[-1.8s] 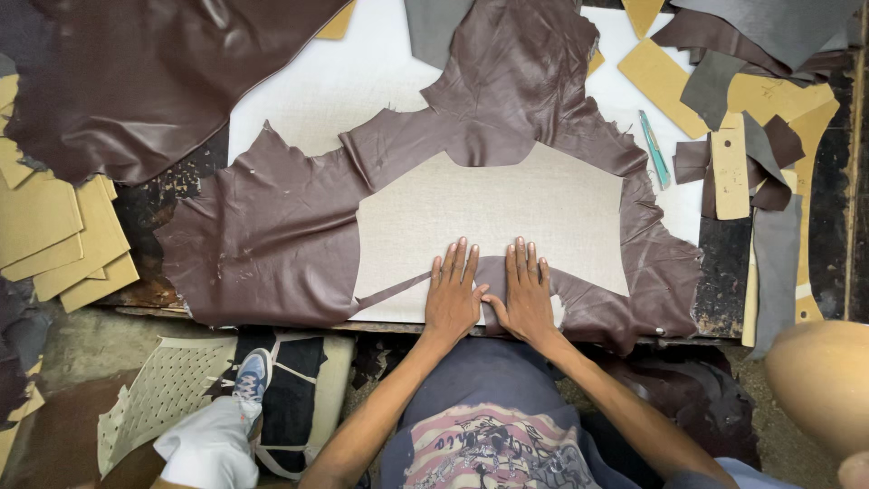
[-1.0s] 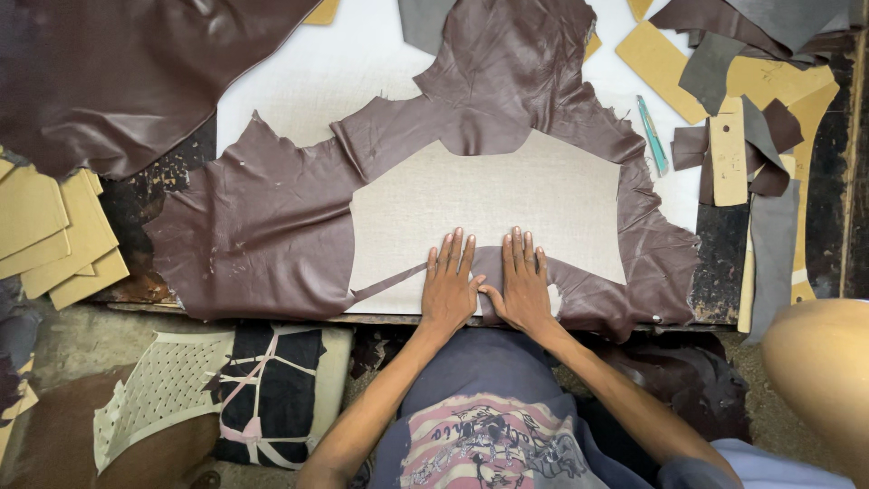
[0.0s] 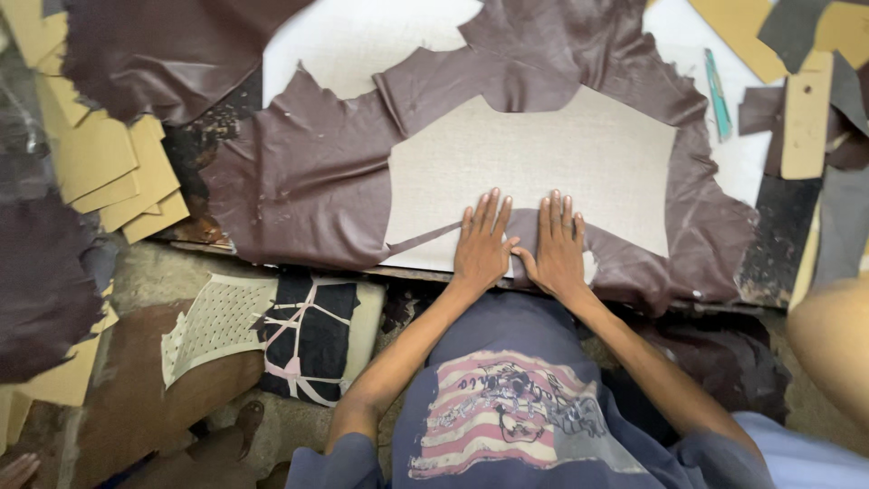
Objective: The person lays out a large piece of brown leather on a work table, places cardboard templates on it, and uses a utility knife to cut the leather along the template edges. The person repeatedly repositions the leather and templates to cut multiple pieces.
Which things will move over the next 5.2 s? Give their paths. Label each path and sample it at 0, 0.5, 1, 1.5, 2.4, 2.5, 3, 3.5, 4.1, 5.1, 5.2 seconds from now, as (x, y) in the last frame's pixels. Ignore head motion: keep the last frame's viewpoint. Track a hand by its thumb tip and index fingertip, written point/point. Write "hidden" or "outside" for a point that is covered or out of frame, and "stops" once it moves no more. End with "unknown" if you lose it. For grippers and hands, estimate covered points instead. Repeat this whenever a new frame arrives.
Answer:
teal utility knife: (717, 95) (717, 95) (717, 95) (717, 95) (717, 95) (717, 95) (717, 95) (717, 95) (717, 95) (784, 54) (745, 103)
left hand: (517, 239)/(505, 200) (519, 245)/(506, 203) (514, 238)/(501, 199) (510, 240)/(496, 200) (511, 242)/(499, 202) (510, 241)/(498, 202) (510, 241)/(498, 201) (510, 241)/(499, 201) (493, 255)/(491, 258) (558, 244)/(549, 256) (579, 215)/(576, 216)

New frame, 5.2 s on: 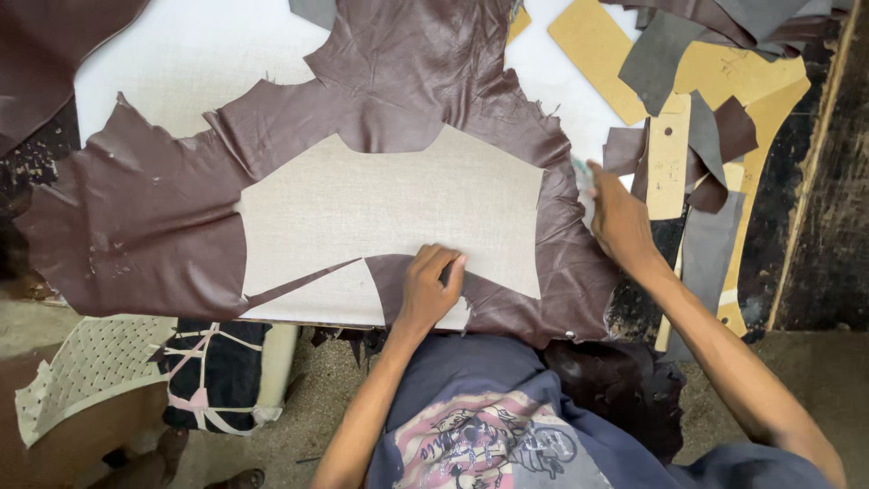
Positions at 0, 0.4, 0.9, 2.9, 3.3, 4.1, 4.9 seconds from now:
brown leather hide: (390, 109) (424, 91) (576, 265) (502, 159) (505, 164) (505, 151) (513, 158)
brown leather offcut with grey underside: hidden hidden (246, 153) (156, 166) stops
teal utility knife: (584, 171) (604, 151) (602, 212) hidden (495, 209) (523, 199) (776, 219)
short cardboard template: (667, 160) (667, 160) (667, 160) (667, 160) (667, 160) (667, 160) (740, 177)
left hand: (463, 256)/(461, 257) (582, 146)/(591, 123) (314, 167)/(303, 161) (413, 240)/(410, 248) (414, 242)/(410, 253) (471, 256)/(453, 207) (421, 252)/(414, 215)
right hand: (602, 192)/(593, 160) (614, 188)/(586, 158) (614, 230)/(619, 199) unknown

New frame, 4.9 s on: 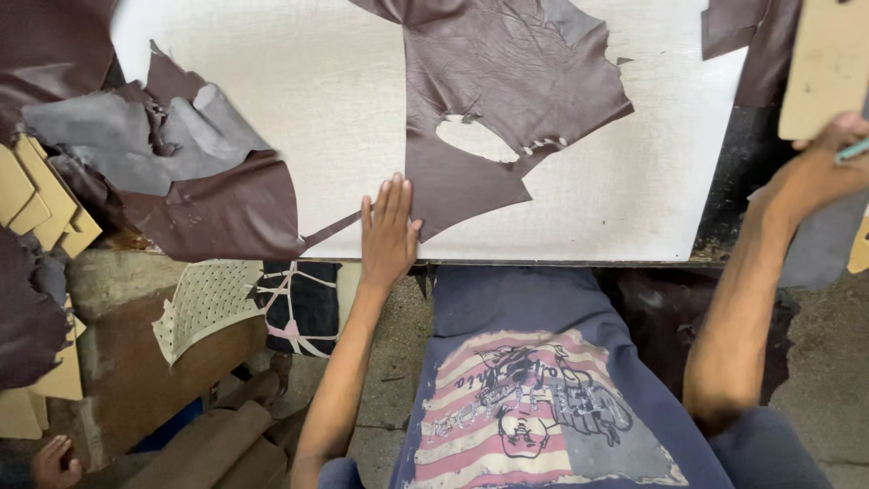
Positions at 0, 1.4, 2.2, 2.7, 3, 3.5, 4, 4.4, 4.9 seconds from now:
brown leather hide: (502, 95) (473, 104) stops
teal utility knife: (851, 151) (486, 190) (547, 177) (382, 195) (433, 202) (528, 214) (526, 202) (587, 244) (710, 194)
short cardboard template: (828, 68) (422, 184) (424, 176) (470, 182) (470, 182) (461, 195) (458, 184) (483, 219) (629, 193)
left hand: (417, 217)/(404, 180) (410, 229)/(401, 193) (400, 216)/(417, 186) (427, 171)/(490, 166) (448, 170)/(482, 168) (478, 217)/(499, 190) (472, 205)/(499, 173) (513, 227)/(535, 212) (606, 199)/(601, 183)
right hand: (828, 115)/(823, 122) (473, 202)/(479, 175) (566, 226)/(548, 174) (410, 222)/(383, 182) (474, 217)/(438, 185) (522, 234)/(537, 208) (512, 248)/(536, 202) (574, 260)/(584, 232) (698, 177)/(706, 172)

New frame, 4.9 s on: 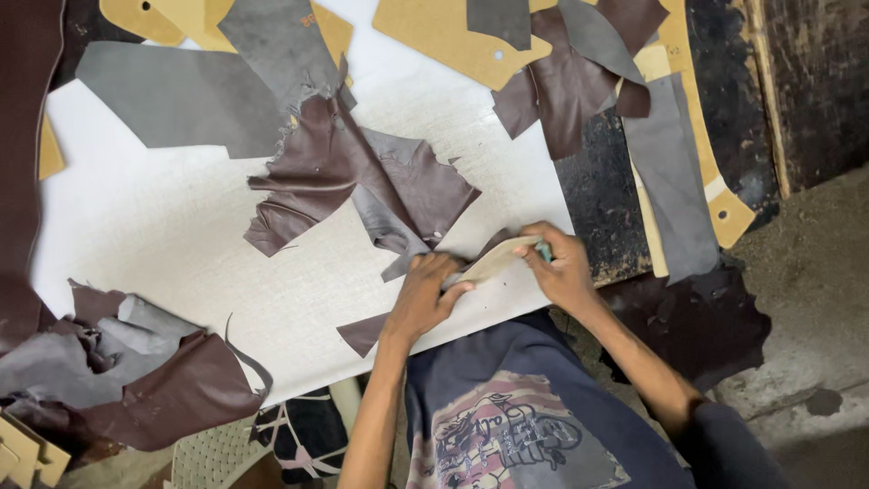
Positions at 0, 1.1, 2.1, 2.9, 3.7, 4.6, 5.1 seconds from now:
brown leather hide: (367, 170) (350, 146) (396, 234) (381, 270) (371, 276) (358, 293) (379, 277)
teal utility knife: (543, 250) (414, 178) (467, 234) (420, 232) (418, 214) (504, 238) (582, 243)
short cardboard template: (492, 261) (557, 68) stops
left hand: (463, 286)/(456, 271) (230, 248)/(201, 245) (281, 280)/(249, 272) (247, 341)/(239, 339) (244, 330)/(224, 323) (452, 301)/(433, 248) (373, 258)/(348, 223)
right hand: (526, 240)/(532, 232) (406, 199)/(431, 186) (448, 236)/(464, 246) (410, 231)/(432, 242) (414, 216)/(430, 230) (475, 223)/(483, 228) (569, 243)/(560, 245)

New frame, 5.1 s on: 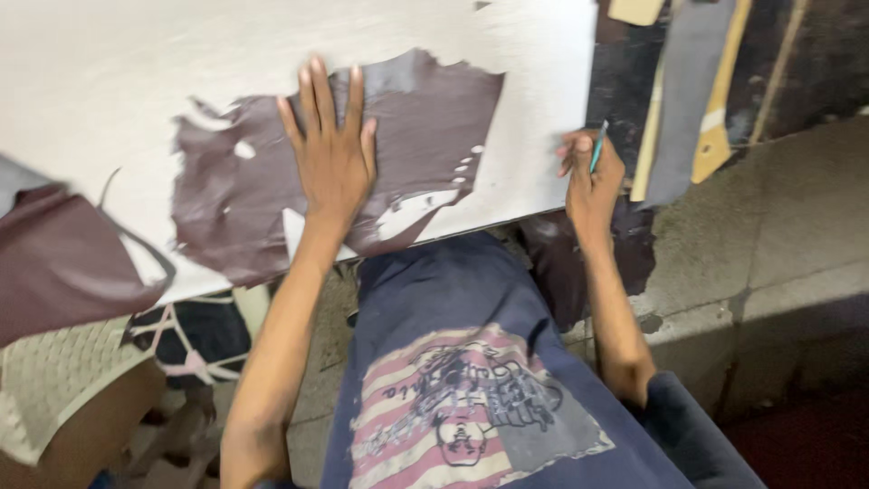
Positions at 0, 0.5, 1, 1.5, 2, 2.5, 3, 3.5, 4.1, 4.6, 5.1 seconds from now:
brown leather hide: (360, 156) (334, 157) (337, 163) (337, 163) (310, 136) (321, 117) stops
teal utility knife: (597, 148) (651, 223) (670, 211) (622, 196) (570, 180) (470, 179) (455, 143) (476, 139) (495, 140) (489, 141) (287, 139)
long taped cardboard template: (646, 136) (646, 136) (609, 121) (571, 182) (513, 125) (406, 125) (352, 142) (350, 140) (339, 153) (333, 153) (333, 149)
grey leather strip: (686, 102) (668, 88) (660, 92) (682, 92) hidden hidden hidden hidden (629, 120) stops
left hand: (378, 116)/(360, 61) (521, 150)/(513, 97) (629, 157)/(621, 141) (516, 260)/(531, 225) (339, 192)/(338, 154) (192, 216)/(146, 181) (213, 230)/(188, 202) (220, 225)/(194, 199) (233, 226)/(212, 200) (235, 227)/(212, 202) (290, 237)/(235, 192)
right hand: (588, 144)/(572, 150) (653, 192)/(662, 197) (661, 178)/(665, 184) (705, 84)/(689, 95) (584, 106)/(579, 106) (451, 138)/(458, 131) (409, 141)/(433, 124) (443, 144)/(446, 113) (460, 146)/(457, 122) (455, 146)/(454, 123) (304, 155)/(299, 142)

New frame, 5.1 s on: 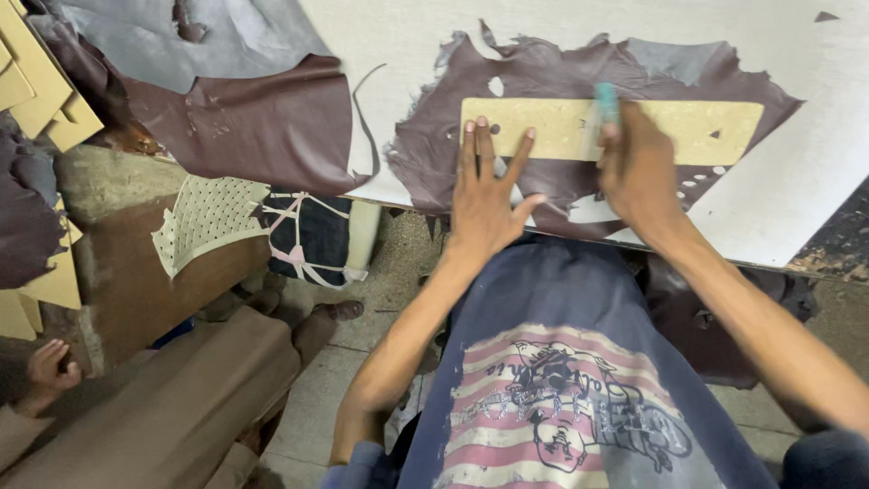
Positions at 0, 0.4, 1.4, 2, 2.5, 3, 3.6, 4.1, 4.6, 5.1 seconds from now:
brown leather hide: (577, 95) (577, 95) (577, 95) (577, 95) (577, 95) (577, 95) (577, 95) (577, 95) (577, 95) (599, 114)
teal utility knife: (606, 106) (461, 97) (757, 158) (706, 212) (501, 164) (480, 155) (455, 143) (549, 151) (847, 178) (774, 115)
long taped cardboard template: (608, 130) (597, 132) (594, 130) (576, 139) (602, 126) (600, 120) (596, 115) (592, 121) (609, 145) (598, 184)
left hand: (542, 197)/(524, 134) (536, 202)/(518, 144) (679, 192)/(736, 131) (655, 182)/(717, 140) (508, 115)/(566, 103) (551, 96)/(554, 80) (567, 91)/(536, 90) (554, 110)/(535, 97) (595, 182)/(631, 139) (483, 128)/(485, 95)
right hand: (616, 128)/(611, 113) (501, 125)/(461, 74) (748, 180)/(781, 149) (714, 265)/(726, 218) (506, 191)/(514, 154) (445, 171)/(465, 116) (491, 176)/(458, 128) (593, 179)/(552, 135) (861, 205)/(850, 157) (730, 130)/(762, 125)

